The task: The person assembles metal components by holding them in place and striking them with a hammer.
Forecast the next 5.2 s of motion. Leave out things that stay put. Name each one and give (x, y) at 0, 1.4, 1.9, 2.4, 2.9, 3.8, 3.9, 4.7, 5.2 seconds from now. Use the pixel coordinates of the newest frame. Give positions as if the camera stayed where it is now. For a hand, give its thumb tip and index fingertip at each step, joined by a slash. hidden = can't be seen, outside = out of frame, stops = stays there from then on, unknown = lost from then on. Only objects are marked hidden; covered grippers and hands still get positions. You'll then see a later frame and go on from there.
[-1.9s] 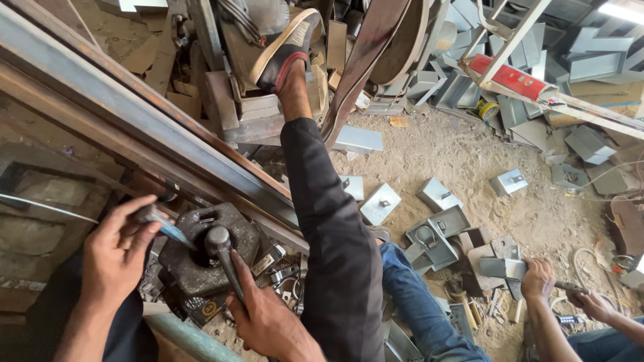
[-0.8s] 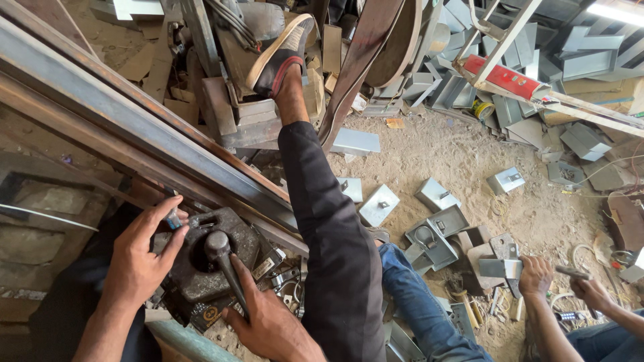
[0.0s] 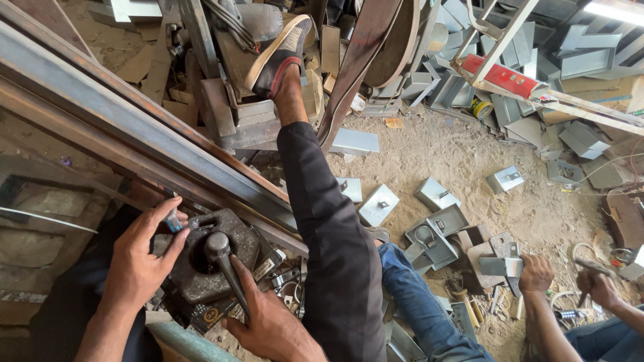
steel hammer: (227, 269) (232, 272) (225, 283) (221, 282) (220, 284) (250, 222) (233, 222) (202, 217) (198, 214)
blue steel chisel: (174, 221) (173, 214) (180, 210) (198, 209) (199, 208) (211, 205) (219, 206) (215, 200) (209, 201)
left hand: (186, 233)/(178, 198) (185, 231)/(178, 217) (199, 221)/(185, 203) (210, 222)/(199, 205) (209, 220)/(199, 208) (218, 216)/(218, 206) (222, 217)/(221, 208) (219, 213)/(216, 202) (220, 213)/(214, 202)
right hand: (223, 324)/(239, 254) (227, 326)/(241, 259) (221, 322)/(236, 268) (217, 325)/(234, 269) (220, 325)/(233, 270) (247, 262)/(266, 204) (231, 255)/(244, 196) (199, 242)/(189, 181) (198, 241)/(190, 182)

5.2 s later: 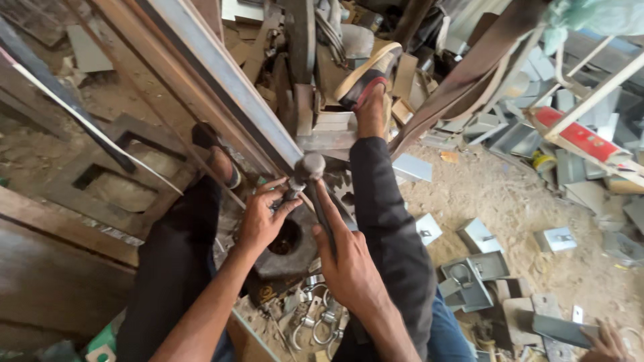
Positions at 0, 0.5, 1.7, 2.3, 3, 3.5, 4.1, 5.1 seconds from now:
steel hammer: (317, 199) (332, 197) (319, 203) (370, 234) (338, 238) (337, 239) (340, 243) (324, 238)
blue steel chisel: (293, 188) (296, 189) (291, 197) (287, 196) (279, 196) (291, 197) stops
left hand: (300, 202)/(296, 191) (302, 201)/(297, 189) (299, 204)/(296, 196) (297, 209)/(294, 199) (291, 210)/(289, 203) (304, 211)/(295, 174) (300, 181)/(302, 198) (293, 191)/(298, 192)
right hand: (311, 222)/(317, 170) (334, 238)/(346, 183) (320, 234)/(325, 184) (352, 244)/(355, 230) (328, 266)/(351, 237) (326, 263)/(347, 240) (335, 253)/(347, 235) (320, 241)/(342, 224)

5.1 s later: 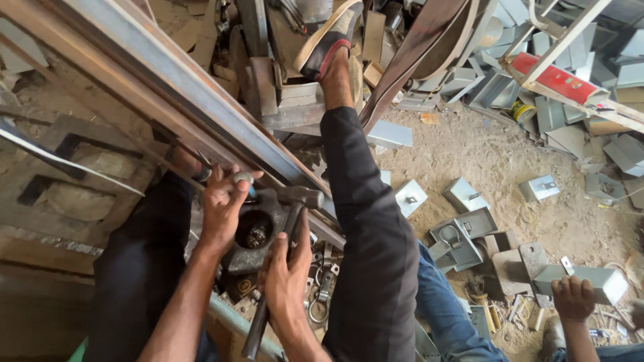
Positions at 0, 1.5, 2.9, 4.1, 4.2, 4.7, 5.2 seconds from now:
steel hammer: (291, 227) (279, 229) (260, 181) (279, 185) (287, 171) (265, 180) (277, 189)
left hand: (248, 182)/(257, 181) (248, 180)/(260, 175) (268, 186)/(268, 170) (270, 186)/(268, 176) (271, 187)/(270, 177) (269, 189)/(268, 176) (273, 185)/(269, 175)
right hand: (285, 231)/(310, 209) (274, 241)/(290, 214) (276, 224)/(270, 172) (282, 218)/(276, 170) (298, 207)/(300, 155) (283, 214)/(276, 170) (295, 220)/(282, 169)

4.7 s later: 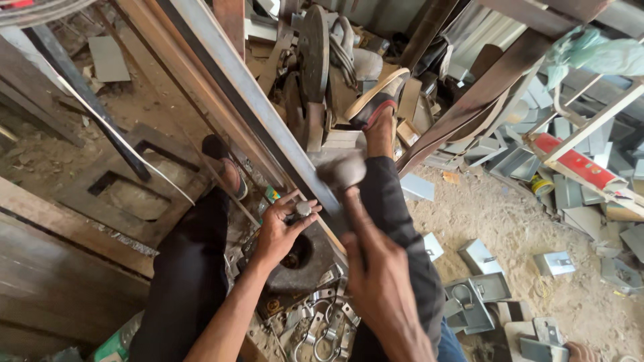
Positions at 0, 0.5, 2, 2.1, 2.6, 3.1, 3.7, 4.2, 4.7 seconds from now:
steel hammer: (344, 204) (339, 215) (349, 260) (349, 258) (353, 262) (352, 261) (336, 268) stops
blue steel chisel: (301, 211) (304, 211) (305, 247) (313, 250) (307, 260) stops
small shiny metal clip: hidden hidden (302, 219) (302, 219) (302, 219) (303, 221) (304, 222) (292, 207) (298, 213)
left hand: (316, 215)/(317, 204) (319, 212)/(317, 203) (317, 239)/(316, 240) (324, 251)/(325, 244) (295, 235)/(296, 211) (305, 251)/(294, 211) (298, 228)/(297, 214) (290, 213)/(289, 196) (298, 219)/(299, 206)
right hand: (352, 235)/(358, 197) (349, 244)/(346, 198) (343, 273)/(360, 242) (342, 273)/(358, 244) (347, 276)/(362, 247) (344, 274)/(361, 246) (329, 281)/(343, 267) stops

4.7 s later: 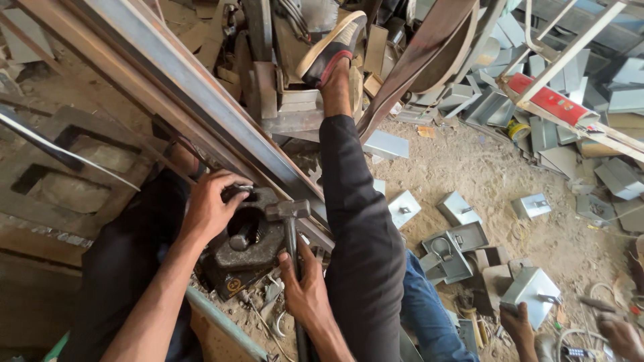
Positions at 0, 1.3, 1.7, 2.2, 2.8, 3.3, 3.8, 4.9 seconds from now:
left hand: (246, 194)/(245, 181) (246, 215)/(246, 185) (243, 217)/(244, 186) (242, 218)/(243, 186) (231, 210)/(216, 167) (229, 187)/(223, 183) (233, 194)/(226, 181) (252, 218)/(236, 217)
right hand: (280, 253)/(297, 235) (284, 247)/(297, 231) (284, 255)/(294, 229) (283, 253)/(297, 220) (283, 252)/(296, 222) (285, 255)/(299, 229) (284, 256)/(299, 235) (288, 266)/(300, 240)

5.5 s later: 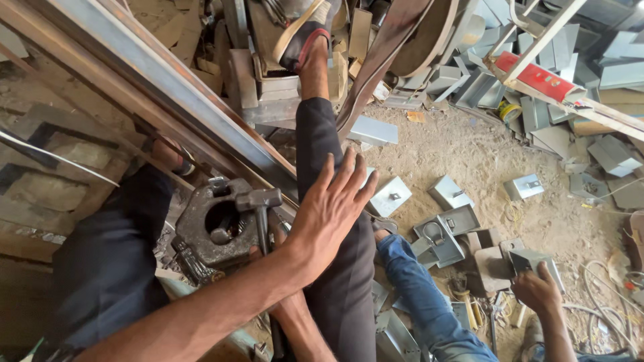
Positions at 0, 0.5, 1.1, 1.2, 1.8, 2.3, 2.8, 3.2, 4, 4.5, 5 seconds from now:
steel hammer: (263, 227) (251, 235) (250, 233) (249, 232) (252, 232) (252, 232) (252, 231) (253, 231) (257, 232) stops
left hand: (325, 219)/(373, 167) (329, 235)/(386, 208) (328, 249)/(365, 222) (329, 248)/(365, 220) (334, 240)/(369, 218) (338, 235)/(368, 220) (344, 230)/(368, 219) (339, 233)/(367, 220) (335, 231)/(367, 219) (332, 238)/(371, 220) (336, 246)/(372, 224)
right hand: (298, 264)/(301, 253) (506, 276)/(512, 284) (487, 276)/(497, 283) (478, 277)/(491, 282) (476, 273)/(488, 276) (480, 275)/(492, 275) (481, 274)/(493, 272) (511, 266)/(526, 263) (253, 275)/(256, 259) stops

